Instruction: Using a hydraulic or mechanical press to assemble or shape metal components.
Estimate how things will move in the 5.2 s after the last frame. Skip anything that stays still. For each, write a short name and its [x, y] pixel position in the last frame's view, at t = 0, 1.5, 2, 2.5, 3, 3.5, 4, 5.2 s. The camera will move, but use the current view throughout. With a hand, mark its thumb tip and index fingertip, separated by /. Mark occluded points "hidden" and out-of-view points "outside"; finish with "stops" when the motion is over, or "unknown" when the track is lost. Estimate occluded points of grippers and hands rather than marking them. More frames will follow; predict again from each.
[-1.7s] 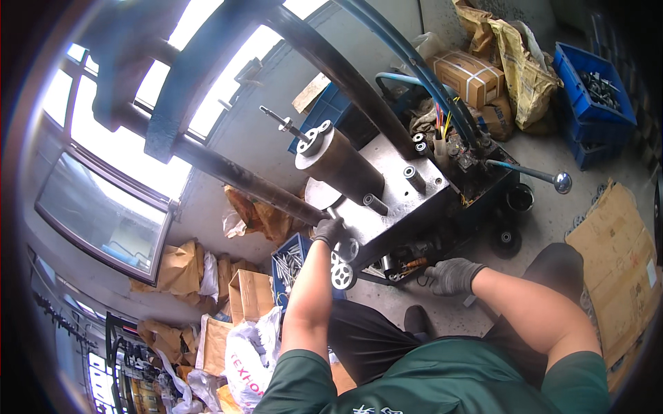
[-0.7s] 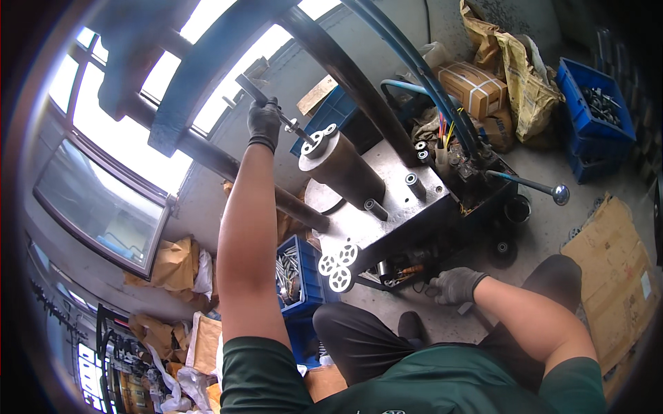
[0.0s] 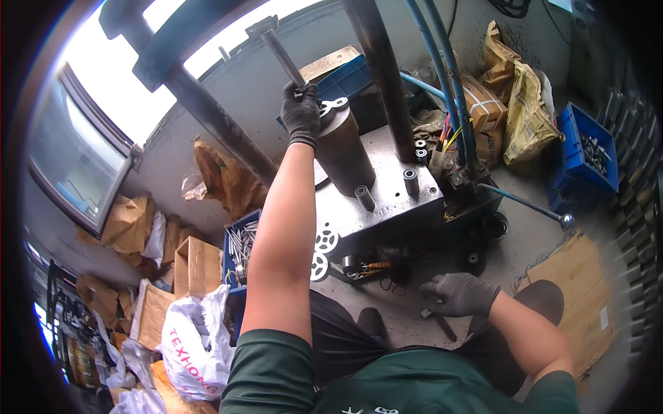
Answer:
long steel tube: [287, 64] [302, 80] [301, 78] [296, 72] [297, 71] [298, 76] [303, 79] [303, 85]
blue lever with chrome knob: [525, 203] [510, 220] [511, 220] [510, 220] [510, 219] [504, 204] [510, 183] [512, 217]
right hand: [435, 308]/[427, 289] [530, 272]/[535, 268] [532, 268]/[535, 263] [530, 270]/[535, 265] [529, 268]/[535, 266] [536, 224]/[535, 213] [537, 174]/[529, 164] [533, 270]/[533, 261]

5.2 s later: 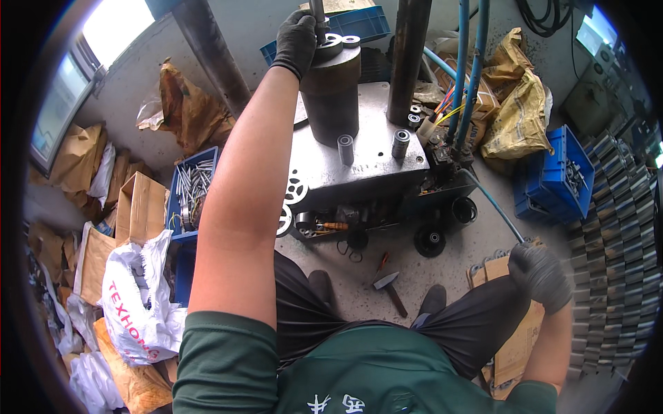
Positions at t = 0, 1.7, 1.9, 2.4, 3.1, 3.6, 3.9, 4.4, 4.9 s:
blue lever with chrome knob: [498, 208] [502, 206] [499, 192] [511, 139] [514, 141] [512, 145] [497, 189] [509, 197] [509, 197]
left hand: [310, 20]/[320, 15] [315, 22]/[324, 20] [313, 23]/[325, 18] [315, 23]/[326, 18] [291, 11]/[301, 16] [379, 169]/[377, 153] [386, 207]/[389, 214] [405, 246]/[402, 251] [405, 250]/[401, 255]
right hand: [515, 265]/[515, 257] [526, 251]/[520, 239] [538, 219]/[534, 206] [537, 68]/[543, 72] [536, 73]/[545, 78] [552, 89]/[553, 86] [536, 200]/[534, 188] [421, 250]/[417, 230] [414, 253]/[413, 234]

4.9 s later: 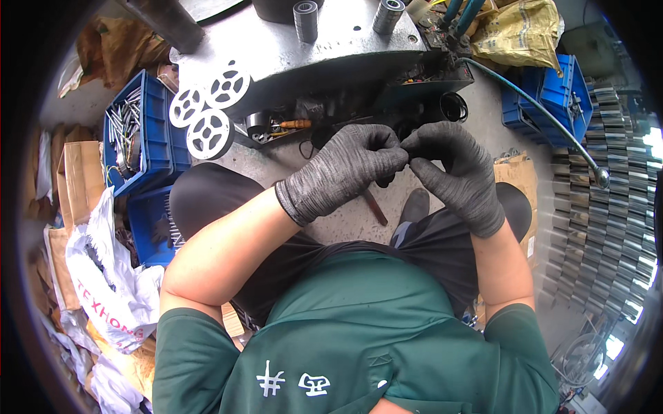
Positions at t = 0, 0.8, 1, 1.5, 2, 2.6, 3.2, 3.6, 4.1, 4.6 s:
left hand: [405, 160]/[396, 167] [407, 171]/[399, 179] [407, 174]/[398, 181] [409, 178]/[402, 168] [407, 178]/[402, 161] [406, 175]/[397, 161] [406, 180]/[401, 165] [400, 182]/[397, 167] [401, 188]/[398, 172] [400, 179]/[395, 165]
right hand: [415, 164]/[416, 137] [418, 160]/[420, 140] [421, 158]/[423, 138] [438, 145]/[443, 121] [442, 146]/[443, 117] [438, 150]/[438, 124] [420, 177]/[424, 160] [419, 179]/[422, 163] [425, 179]/[425, 171] [442, 159]/[440, 143]

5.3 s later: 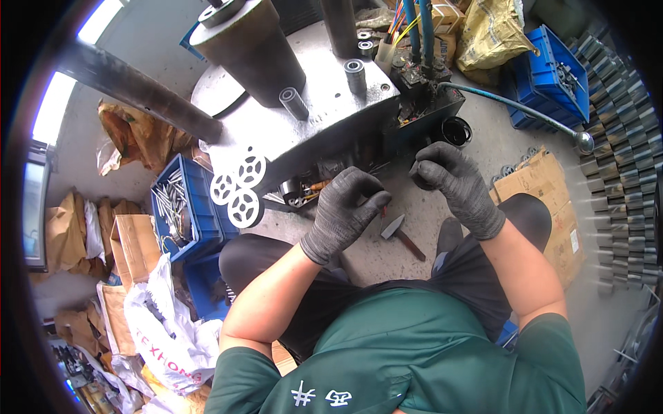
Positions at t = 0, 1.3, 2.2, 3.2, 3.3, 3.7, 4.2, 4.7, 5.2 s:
spoked metal wheel: [221, 10] [221, 10] [221, 10] [221, 10] [221, 10] [221, 10] [221, 10] [240, 3] outside
small ball bearing: [288, 94] [288, 94] [288, 94] [292, 98] [290, 98] [433, 144] [435, 119] [347, 44] outside
left hand: [388, 202]/[380, 193] [389, 198]/[388, 187] [344, 154]/[356, 159] [402, 192]/[395, 185] [402, 193]/[396, 185] [397, 199]/[393, 181] outside outside outside
right hand: [423, 176]/[418, 162] [399, 192]/[402, 181] [402, 188]/[398, 179] [302, 106]/[301, 98] [305, 100]/[304, 91] [431, 148]/[433, 140] [433, 126]/[436, 119] [412, 123]/[414, 116] outside

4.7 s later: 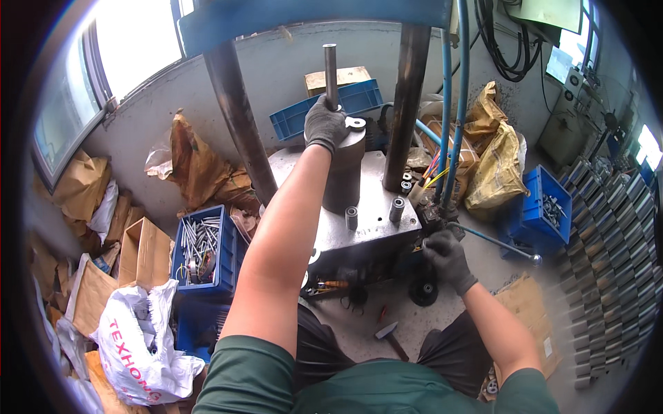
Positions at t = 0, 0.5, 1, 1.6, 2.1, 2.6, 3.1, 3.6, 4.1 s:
long steel tube: [330, 76] [331, 78] [266, 121] [291, 76] [303, 59] [292, 60] [322, 45] [343, 57] [345, 46]
steel axle bolt: hidden hidden [340, 107] [351, 118] [347, 115] [339, 112] [345, 112] stops
spoked metal wheel: [343, 126] [336, 118] [328, 108] [343, 105] [345, 98] [336, 98] [350, 92] [355, 91] [359, 90]
blue lever with chrome knob: [497, 242] [497, 242] [497, 242] [497, 242] [491, 239] [486, 195] [485, 194] [484, 215] [478, 234]
small ball bearing: [399, 186] [349, 123] [349, 121] [356, 128] [351, 126] stops
left hand: [343, 110]/[336, 102] [342, 114]/[333, 106] [321, 99]/[304, 93] [338, 94]/[336, 98] [338, 87]/[337, 84] [327, 85]/[326, 83] [347, 82]/[342, 82] [352, 77]/[345, 75] [356, 77]/[346, 75]
right hand: [426, 250]/[428, 245] [355, 124]/[356, 114] [342, 128]/[349, 114] [376, 139]/[374, 131] [515, 259]/[514, 252] [502, 137]/[503, 125] [493, 137]/[498, 138] [510, 189]/[510, 176] [504, 263]/[494, 251]

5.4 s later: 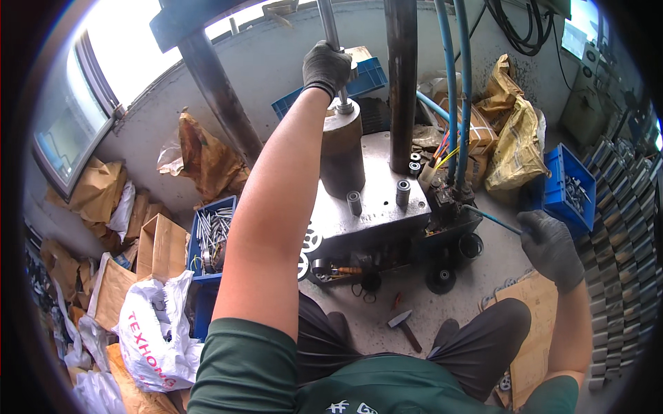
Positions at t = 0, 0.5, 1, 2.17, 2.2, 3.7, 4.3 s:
long steel tube: [328, 24] [328, 32] [331, 33] [326, 28] [326, 28] [303, 140] [373, 204]
steel axle bolt: [343, 96] [341, 99] [343, 98] [340, 97] [341, 98] hidden [398, 258]
spoked metal wheel: [350, 70] [348, 71] [350, 71] [347, 70] [348, 71] hidden [393, 240]
blue lever with chrome knob: [497, 221] [492, 224] [501, 195] [493, 233] [493, 233] [503, 186] [512, 226]
small ball bearing: [345, 107] [342, 109] [344, 108] [342, 108] [343, 108] hidden [403, 270]
left hand: [344, 54]/[339, 54] [346, 56]/[336, 55] [347, 58]/[339, 56] [341, 58]/[337, 58] [341, 58]/[337, 58] [389, 158]/[386, 136] [385, 216]/[395, 222]
right hand: [527, 234]/[524, 222] [521, 255]/[519, 245] [534, 152]/[534, 124] [518, 272]/[513, 262] [518, 273]/[513, 262] [534, 128]/[535, 118] [506, 256]/[525, 243]

